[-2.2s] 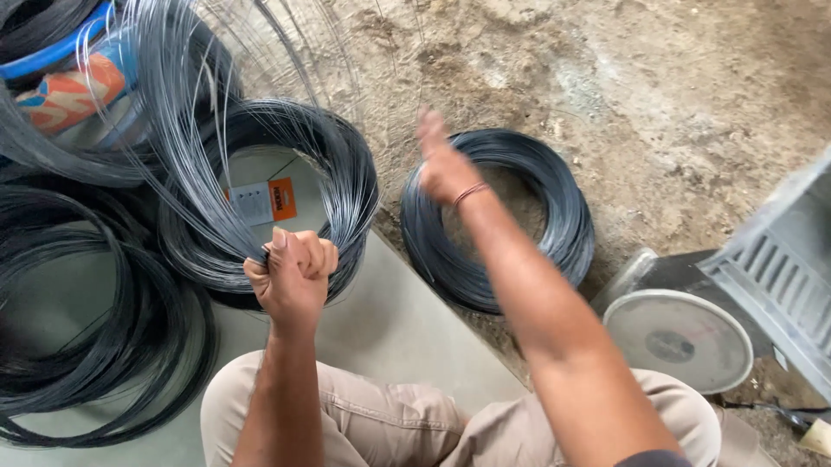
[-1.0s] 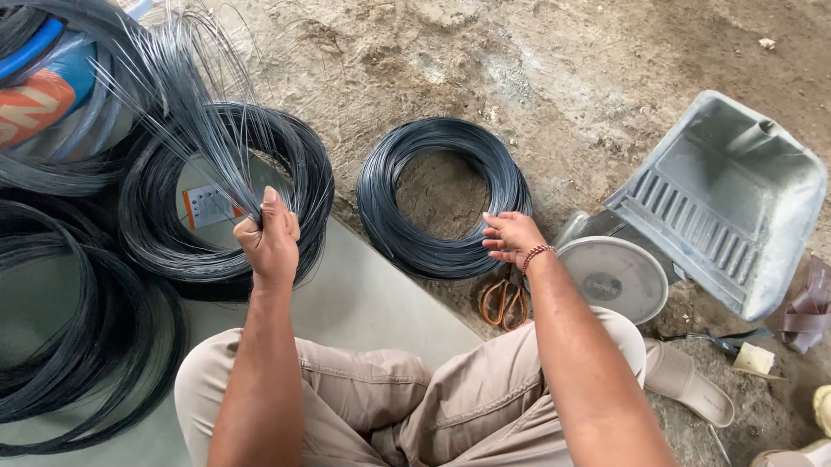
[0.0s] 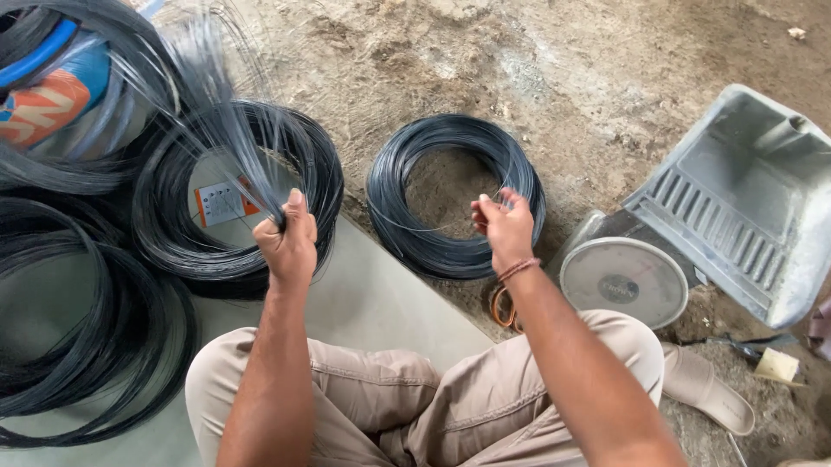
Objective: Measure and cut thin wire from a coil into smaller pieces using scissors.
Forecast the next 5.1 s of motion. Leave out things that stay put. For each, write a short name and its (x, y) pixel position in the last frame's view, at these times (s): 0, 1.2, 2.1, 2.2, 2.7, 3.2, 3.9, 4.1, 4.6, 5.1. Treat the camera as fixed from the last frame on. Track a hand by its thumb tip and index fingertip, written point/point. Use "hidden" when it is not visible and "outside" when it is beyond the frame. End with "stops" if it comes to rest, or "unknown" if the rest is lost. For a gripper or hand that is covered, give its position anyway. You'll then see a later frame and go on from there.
small looped bundle of thin wire: (234, 136) (242, 131) (208, 133) (204, 134) (221, 128) (259, 124) (305, 142) (289, 147) (290, 140) (268, 145)
orange-handled scissors: (504, 304) (504, 304) (504, 304) (504, 304) (504, 304) (504, 304) (504, 304) (504, 304) (504, 300) (520, 287)
left hand: (295, 196)/(311, 240) (258, 205)/(296, 217) (215, 219)/(257, 238) (214, 217)/(253, 238) (237, 207)/(267, 227) (278, 209)/(299, 221) (334, 200)/(339, 212) (313, 193)/(325, 201) (318, 188)/(325, 195) (303, 187)/(308, 191)
right hand: (483, 195)/(502, 191) (373, 231)/(365, 222) (366, 176)/(369, 135) (374, 153)/(384, 108) (554, 69)/(542, 76) (514, 134)/(522, 149) (354, 76)/(362, 103) (485, 200)/(492, 223) (503, 290)/(521, 287) (512, 300)/(537, 290)

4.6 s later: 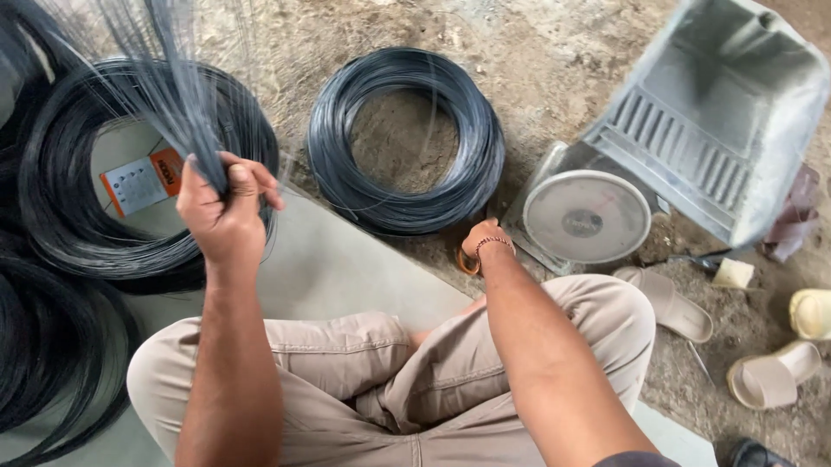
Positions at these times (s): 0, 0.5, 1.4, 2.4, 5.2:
small looped bundle of thin wire: (182, 104) (152, 114) (126, 108) (362, 305) (246, 217)
orange-handled scissors: (475, 249) (485, 240) (336, 218) (385, 371) (385, 371)
left hand: (234, 161)/(245, 167) (212, 162)/(222, 165) (203, 165)/(214, 171) (347, 273)/(347, 243) (45, 198)/outside
right hand: (473, 239)/(491, 233) (479, 255)/(504, 240) (339, 190)/(329, 242) (361, 278)/(366, 256) (336, 188)/(434, 205)

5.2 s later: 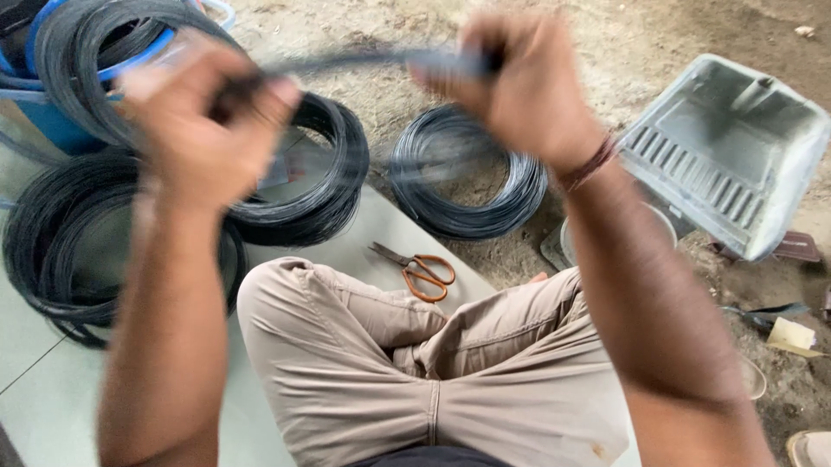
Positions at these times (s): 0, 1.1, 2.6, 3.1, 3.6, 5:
small looped bundle of thin wire: (370, 110) (418, 208) (417, 211) (420, 183) (432, 186) (437, 218)
left hand: (292, 81)/(258, 97) (370, 200)/(363, 194) (378, 176)/(374, 191) (488, 263)/(464, 219) (422, 244)/(429, 253) (436, 187)/(429, 210)
right hand: (418, 105)/(471, 124) (468, 193)/(468, 172) (463, 184)/(467, 201) (430, 149)/(437, 178) (482, 107)/(460, 138) (455, 191)/(452, 189)

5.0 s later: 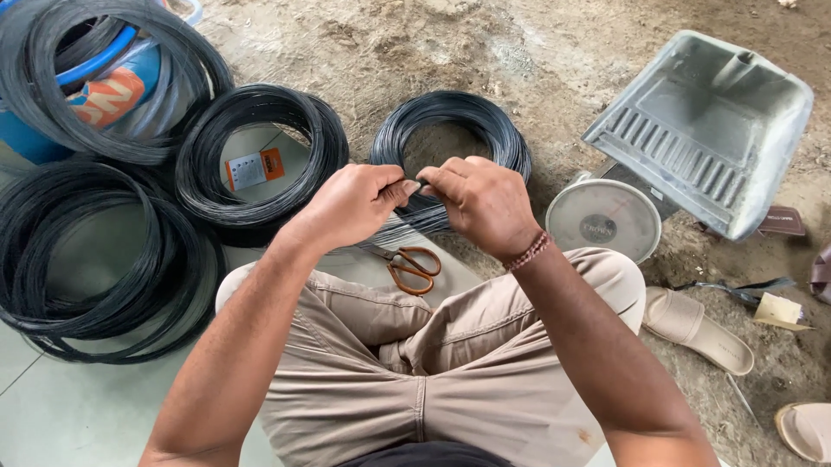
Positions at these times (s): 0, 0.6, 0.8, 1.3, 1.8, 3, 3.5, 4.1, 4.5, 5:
small looped bundle of thin wire: (409, 210) (407, 176) (397, 181) (405, 173) (393, 177) (386, 192) (388, 215) (408, 209) (408, 209) (443, 185)
left hand: (406, 178)/(402, 202) (346, 174)/(330, 181) (342, 167)/(322, 179) (330, 172)/(311, 188) (288, 167)/(295, 197) (292, 187)/(275, 220) (357, 197)/(333, 211) (409, 178)/(400, 187) (398, 174)/(395, 198) (416, 167)/(406, 199)
right hand: (425, 182)/(423, 180) (470, 133)/(460, 130) (458, 149)/(457, 130) (467, 128)/(471, 128) (470, 127)/(479, 132) (435, 149)/(465, 158) (410, 194)/(429, 189) (413, 189)/(420, 180) (419, 176)/(419, 176) (410, 157)/(404, 166)

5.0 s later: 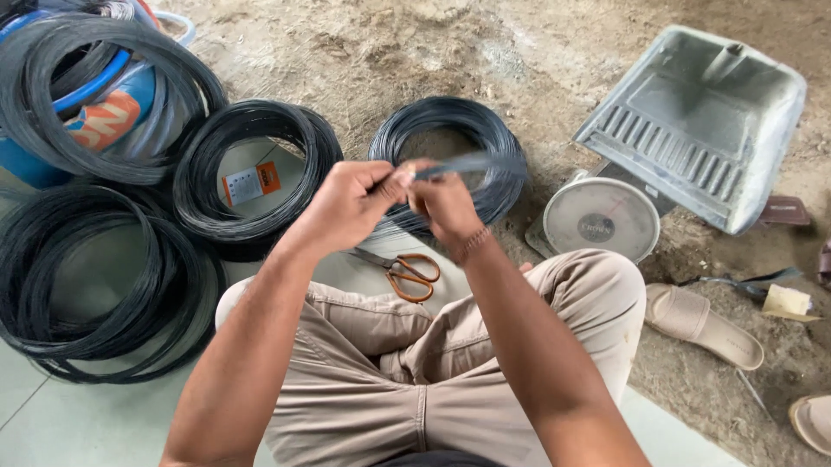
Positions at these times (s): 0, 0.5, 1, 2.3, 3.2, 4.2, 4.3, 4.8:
small looped bundle of thin wire: (435, 192) (412, 205) (411, 214) (409, 229) (404, 222) (399, 221) (397, 223) (403, 230)
left hand: (406, 177)/(397, 208) (398, 184)/(409, 178) (382, 192)/(379, 215) (386, 212)/(395, 217) (382, 215)/(389, 229) (379, 216)/(387, 215) (381, 215)/(389, 207) (390, 208)/(395, 200)
right hand: (401, 166)/(396, 175) (404, 187)/(389, 180) (395, 215)/(394, 219) (404, 214)/(387, 216) (387, 198)/(382, 196) (383, 193)/(384, 196) (385, 196)/(391, 183) (392, 211)/(407, 212)

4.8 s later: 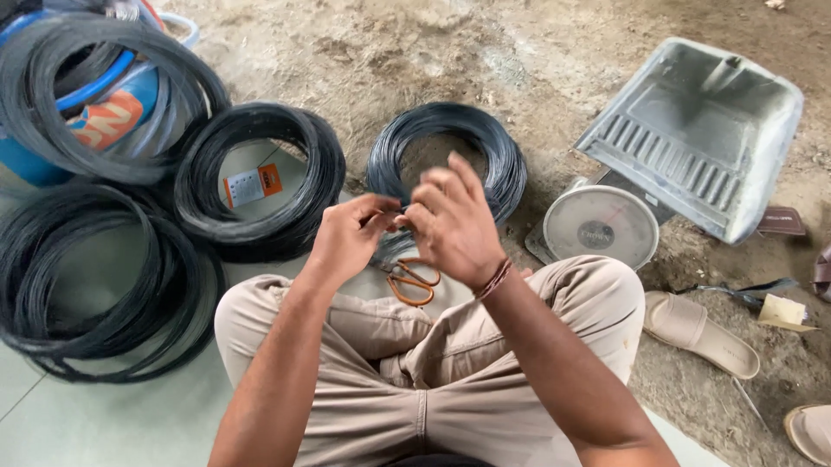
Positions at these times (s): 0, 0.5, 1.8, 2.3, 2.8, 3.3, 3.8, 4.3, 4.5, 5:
small looped bundle of thin wire: (409, 233) (421, 233) (433, 227) (431, 219) (436, 230) (421, 218) (417, 239) (414, 233) (410, 222) (415, 230)
left hand: (396, 212)/(401, 204) (393, 221)/(400, 230) (400, 215)/(409, 210) (396, 213)/(406, 212) (406, 230)/(413, 223) (394, 211)/(402, 206) (392, 231)/(397, 228) (391, 224)/(400, 216) (384, 221)/(389, 215) (392, 229)/(397, 225)
right hand: (399, 214)/(414, 215) (397, 198)/(397, 199) (417, 223)/(427, 225) (411, 234)/(407, 236) (417, 205)/(410, 209) (412, 218)/(410, 226) (392, 196)/(384, 209) (395, 210)/(396, 215) (414, 224)/(399, 229) (395, 218)/(389, 231)

